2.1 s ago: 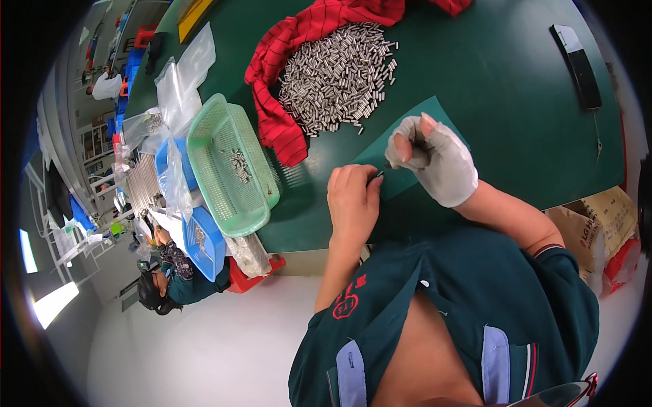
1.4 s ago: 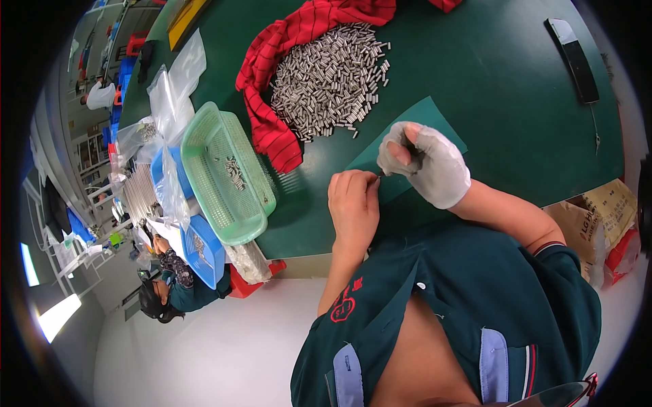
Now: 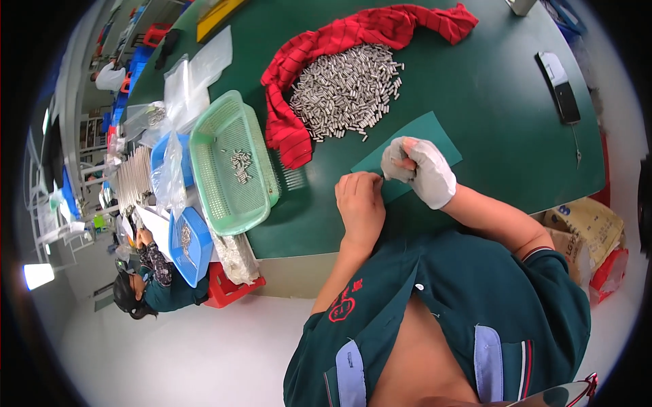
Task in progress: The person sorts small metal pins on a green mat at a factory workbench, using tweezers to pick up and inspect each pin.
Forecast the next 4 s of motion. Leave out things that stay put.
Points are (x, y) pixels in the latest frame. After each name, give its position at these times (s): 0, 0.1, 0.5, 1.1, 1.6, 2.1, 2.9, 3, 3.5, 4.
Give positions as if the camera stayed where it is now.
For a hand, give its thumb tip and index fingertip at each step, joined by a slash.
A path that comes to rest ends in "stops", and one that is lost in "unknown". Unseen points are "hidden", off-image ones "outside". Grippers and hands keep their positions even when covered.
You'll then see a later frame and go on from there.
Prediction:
metal tweezers: (410, 166) (404, 166) (393, 180) (401, 175) (402, 172) (403, 170) (414, 146) (416, 144) (406, 154) (405, 155)
small metal pin: (382, 178) (378, 178) (365, 191) (375, 183) stops
left hand: (375, 183)/(375, 180) (371, 183)/(368, 181) (359, 192)/(354, 191) (369, 188)/(366, 187) (371, 185)/(368, 185) stops
right hand: (403, 140)/(411, 168) (397, 148)/(405, 169) (373, 193)/(372, 192) (379, 188)/(378, 185) (384, 182)/(383, 182) (384, 183)/(379, 181) (403, 121)/(406, 151) (405, 119)/(408, 150) (395, 123)/(406, 157) (391, 128)/(401, 160)

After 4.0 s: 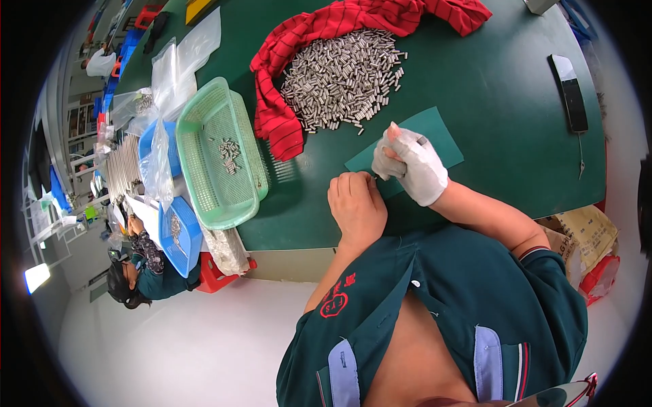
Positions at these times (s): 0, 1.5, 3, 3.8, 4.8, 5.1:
metal tweezers: (405, 153) (398, 154) (398, 188) (418, 144) (407, 149) (407, 150)
small metal pin: (361, 131) (361, 131) (352, 149) hidden (374, 177) (375, 177)
left hand: (369, 181)/(367, 180) (368, 181)/(368, 180) (349, 151)/(346, 149) (368, 178)/(369, 174) (368, 182)/(368, 180) (369, 182)/(369, 180)
right hand: (392, 123)/(401, 157) (385, 129)/(391, 159) (366, 189)/(389, 195) (406, 121)/(405, 152) (394, 120)/(402, 153) (392, 122)/(401, 154)

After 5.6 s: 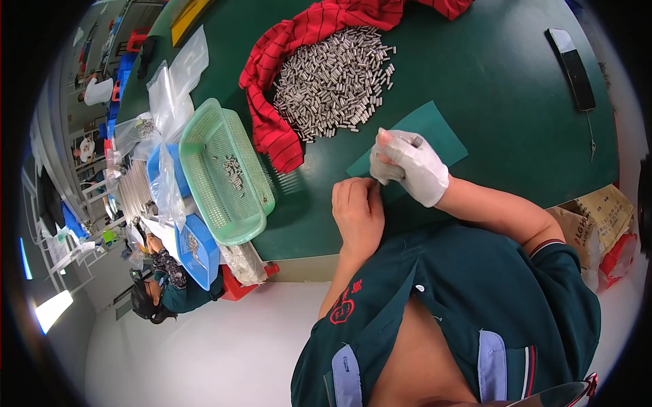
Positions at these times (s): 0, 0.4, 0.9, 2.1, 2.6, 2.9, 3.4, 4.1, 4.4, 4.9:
metal tweezers: (403, 154) (402, 156) (415, 162) (389, 174) (398, 171) (411, 180) (408, 191) (404, 193) (405, 195) (407, 151)
small metal pin: hidden hidden hidden hidden hidden hidden hidden (344, 146) (348, 158) (376, 177)
left hand: (373, 186)/(372, 184) (375, 188)/(373, 187) (379, 185)/(375, 182) (354, 190)/(349, 192) (250, 195)/(246, 195) (329, 150)/(324, 149) (341, 135)/(337, 132) (341, 148)/(337, 147) (345, 158)/(342, 156) (370, 180)/(368, 179)
right hand: (379, 128)/(396, 161) (372, 140)/(392, 171) (377, 151)/(389, 175) (366, 187)/(366, 188) (379, 180)/(380, 181) (380, 188)/(387, 195) (375, 198)/(381, 203) (372, 199)/(376, 205) (372, 201)/(377, 205) (403, 128)/(400, 156)

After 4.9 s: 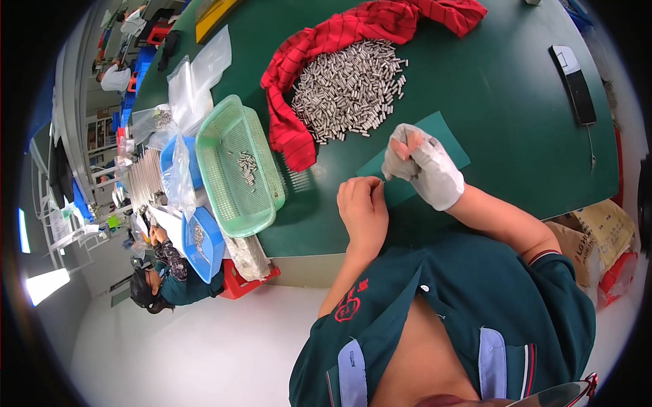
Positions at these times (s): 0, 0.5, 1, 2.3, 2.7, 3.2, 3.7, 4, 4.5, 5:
metal tweezers: (414, 154) (411, 155) (409, 156) (408, 159) (399, 178) (400, 177) (404, 176) (415, 184) (416, 190) (414, 194)
small metal pin: (384, 181) (383, 184) (382, 185) hidden (370, 189) (374, 188) hidden hidden hidden hidden
left hand: (378, 184)/(376, 183) (378, 188)/(375, 188) (379, 189)/(377, 189) (379, 187)/(377, 185) (364, 190)/(360, 191) (368, 190)/(362, 190) (261, 190)/(257, 191) (354, 155)/(350, 152) (368, 143)/(366, 138) (363, 159)/(361, 157)
right hand: (411, 132)/(407, 159) (394, 127)/(403, 157) (392, 128)/(403, 159) (377, 153)/(385, 171) (378, 187)/(380, 188) (379, 188)/(380, 188) (390, 182)/(392, 186) (390, 185)/(393, 195) (386, 193)/(390, 202) (384, 196)/(386, 202)

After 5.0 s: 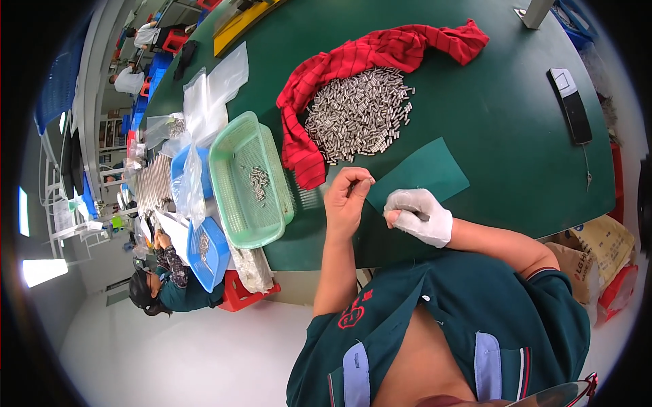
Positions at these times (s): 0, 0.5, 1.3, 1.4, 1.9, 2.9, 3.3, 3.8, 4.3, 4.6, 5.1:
metal tweezers: (416, 214) (417, 191) (417, 178) (418, 178) (415, 179) (418, 183) (405, 180) (396, 204) (403, 195) (406, 194) (416, 201)
small metal pin: (372, 182) (375, 190) (386, 207) (387, 208) (388, 209) hidden hidden (371, 211) (363, 205) hidden hidden
left hand: (369, 180)/(367, 178) (371, 194)/(369, 191) (382, 211)/(380, 208) (382, 212)/(380, 209) (382, 212)/(381, 211) (385, 212)/(384, 211) (380, 207)/(378, 208) (365, 212)/(361, 211) (355, 207)/(349, 208) (252, 206)/(247, 205) (352, 168)/(347, 165)
right hand: (387, 215)/(389, 221) (405, 176)/(403, 201) (402, 154)/(405, 182) (401, 154)/(404, 182) (398, 155)/(403, 184) (392, 165)/(397, 189) (375, 174)/(384, 188) (375, 213)/(374, 211) (383, 205)/(383, 207) (392, 199)/(392, 202) (391, 204)/(397, 216)

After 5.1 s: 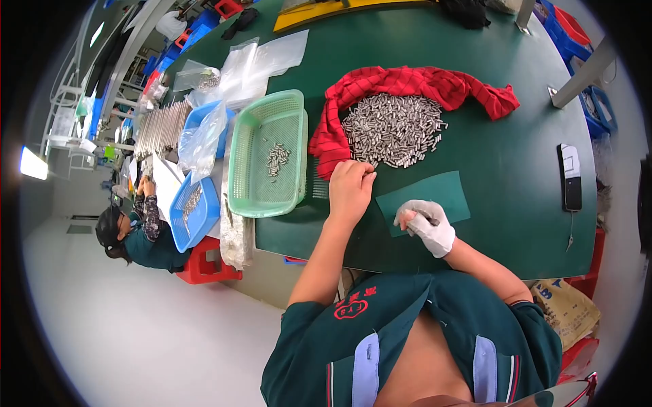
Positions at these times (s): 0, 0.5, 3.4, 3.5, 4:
metal tweezers: (425, 217) (424, 220) (434, 195) (430, 199) (415, 194)
left hand: (371, 174)/(369, 170) (375, 172)/(373, 168) (388, 224)/(389, 222) (390, 223)/(390, 221) (387, 216)/(386, 215)
right hand: (404, 212)/(404, 226) (400, 213)/(399, 227) (414, 175)/(412, 201) (410, 177)/(411, 201) (403, 184)/(404, 196)

